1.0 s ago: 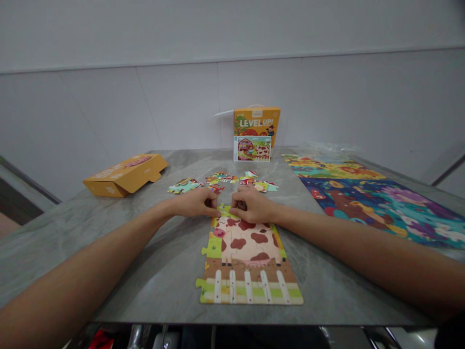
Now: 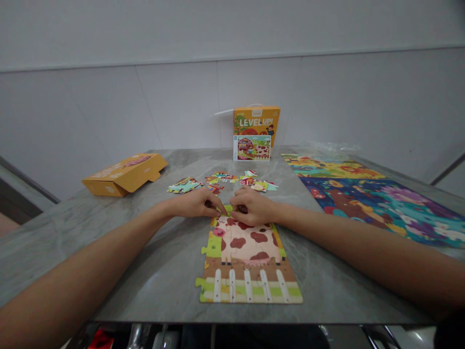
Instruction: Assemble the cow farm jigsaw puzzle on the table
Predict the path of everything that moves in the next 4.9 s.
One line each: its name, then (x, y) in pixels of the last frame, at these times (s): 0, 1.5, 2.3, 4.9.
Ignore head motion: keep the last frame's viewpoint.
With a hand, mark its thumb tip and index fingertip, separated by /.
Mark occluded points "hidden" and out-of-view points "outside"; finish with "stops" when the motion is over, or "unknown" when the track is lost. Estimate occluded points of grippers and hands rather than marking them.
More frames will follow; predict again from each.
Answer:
left hand: (220, 216)/(225, 219) (188, 184)/(186, 183) (216, 190)/(225, 170) (186, 183)/(184, 185)
right hand: (232, 215)/(242, 215) (236, 215)/(245, 216) (228, 199)/(231, 174) unknown

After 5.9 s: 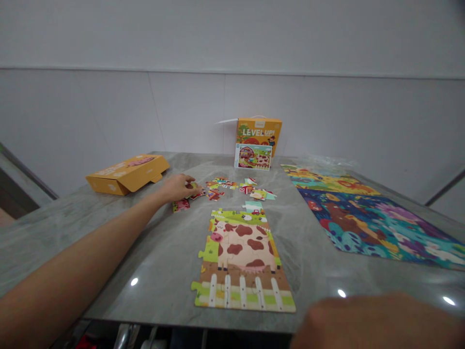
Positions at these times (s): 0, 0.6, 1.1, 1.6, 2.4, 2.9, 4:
light blue sky puzzle piece: hidden hidden hidden hidden (185, 194) (220, 194) (230, 202)
left hand: (200, 190)/(195, 183) (191, 182)/(188, 173) (189, 188)/(193, 182) (185, 193)/(201, 186) (187, 192)/(186, 194) (214, 190)/(212, 196) (222, 200)/(229, 196)
right hand: outside/(282, 344) (240, 208)/(240, 211) (240, 208)/(240, 212) (240, 208)/(240, 212) (240, 208)/(240, 212) (235, 202)/(234, 198) (236, 202)/(238, 200)

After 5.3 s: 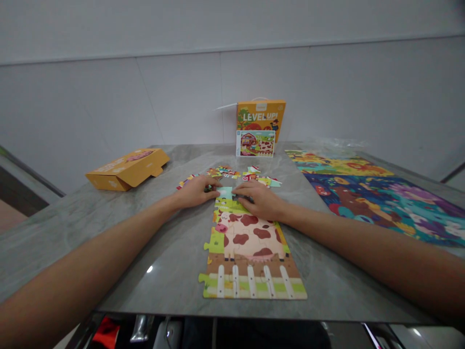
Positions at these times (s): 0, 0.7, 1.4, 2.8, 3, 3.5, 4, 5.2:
left hand: (219, 194)/(222, 189) (219, 195)/(223, 192) (217, 196)/(225, 199) (196, 179)/(196, 178) (199, 177)/(196, 175) (200, 183)/(196, 183) (228, 208)/(236, 196) (225, 201)/(231, 187)
right hand: (240, 199)/(230, 196) (239, 199)/(231, 197) (239, 199)/(231, 197) (243, 197)/(237, 194) (244, 197)/(238, 194) (254, 184)/(250, 174) (256, 182)/(258, 172) (264, 182)/(268, 175)

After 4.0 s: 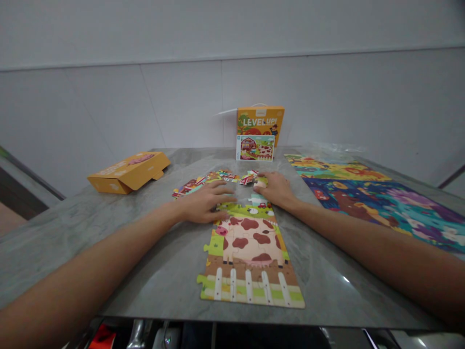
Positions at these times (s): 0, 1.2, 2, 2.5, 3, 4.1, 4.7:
light blue sky puzzle piece: (199, 193) (199, 193) (199, 193) (199, 193) (199, 193) (201, 189) (234, 196)
left hand: (228, 212)/(236, 200) (225, 204)/(232, 191) (225, 205)/(232, 192) (226, 206)/(236, 191) (229, 213)/(241, 201) (209, 194)/(199, 187) (237, 195)/(234, 188)
right hand: (256, 186)/(258, 176) (264, 186)/(268, 179) (255, 187)/(264, 177) (254, 180)/(248, 182) (242, 194)/(236, 177) (260, 183)/(257, 179) (238, 201)/(240, 200)

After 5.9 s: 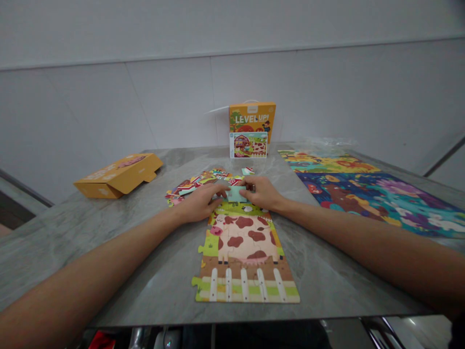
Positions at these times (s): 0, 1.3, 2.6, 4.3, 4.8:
left hand: (220, 200)/(231, 192) (221, 200)/(230, 202) (218, 201)/(232, 204) unknown

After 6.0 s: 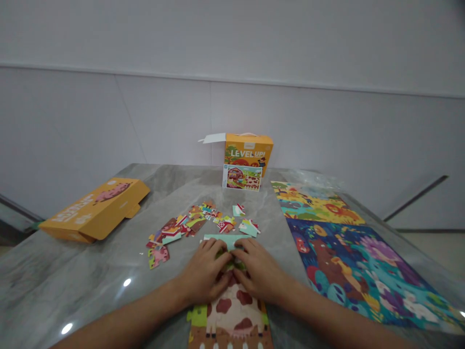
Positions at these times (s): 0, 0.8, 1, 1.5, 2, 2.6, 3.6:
red barn roof puzzle piece: (171, 235) (174, 230) (174, 229) (174, 220) (201, 222) (208, 232) (205, 232)
left hand: (229, 270)/(232, 262) (190, 242)/(189, 215) (174, 241)/(175, 222) (176, 225)/(173, 221) (204, 218)/(200, 222) (212, 227)/(203, 234) (201, 231)/(207, 219)
right hand: (236, 268)/(231, 259) (237, 275)/(230, 255) (235, 303)/(220, 261) unknown

